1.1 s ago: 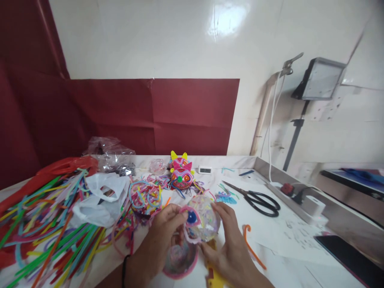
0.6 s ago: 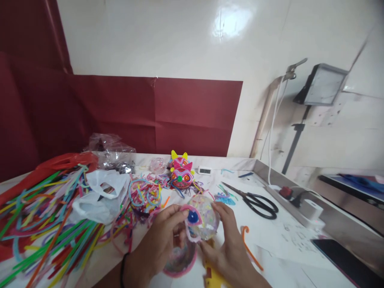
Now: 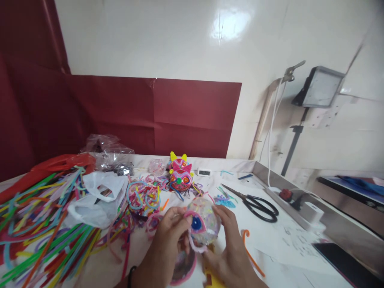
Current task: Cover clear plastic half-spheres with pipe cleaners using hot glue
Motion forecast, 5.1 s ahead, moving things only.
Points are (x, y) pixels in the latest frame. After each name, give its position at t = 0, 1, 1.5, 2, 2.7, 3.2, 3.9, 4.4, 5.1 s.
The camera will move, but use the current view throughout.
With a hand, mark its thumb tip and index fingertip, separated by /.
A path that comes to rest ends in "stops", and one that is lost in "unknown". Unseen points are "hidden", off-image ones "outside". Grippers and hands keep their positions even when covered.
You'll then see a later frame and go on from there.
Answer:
clear plastic half-sphere with blue eye and pink pipe cleaner trim: (202, 222) (198, 217) (198, 214) (195, 213) (185, 205) (167, 201) (160, 203) (160, 203) (157, 198)
right hand: (206, 241)/(213, 210) (208, 240)/(215, 207) (205, 250)/(199, 250) (215, 259)/(207, 259) (206, 226)/(204, 231) (169, 219)/(166, 227) (164, 226)/(168, 238) (167, 230)/(163, 229) (157, 209)/(157, 220)

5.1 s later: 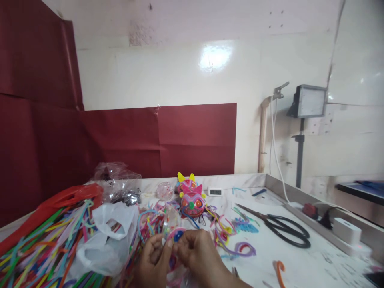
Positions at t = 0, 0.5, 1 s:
right hand: (176, 244)/(178, 259) (181, 268)/(173, 274) (190, 230)/(187, 232)

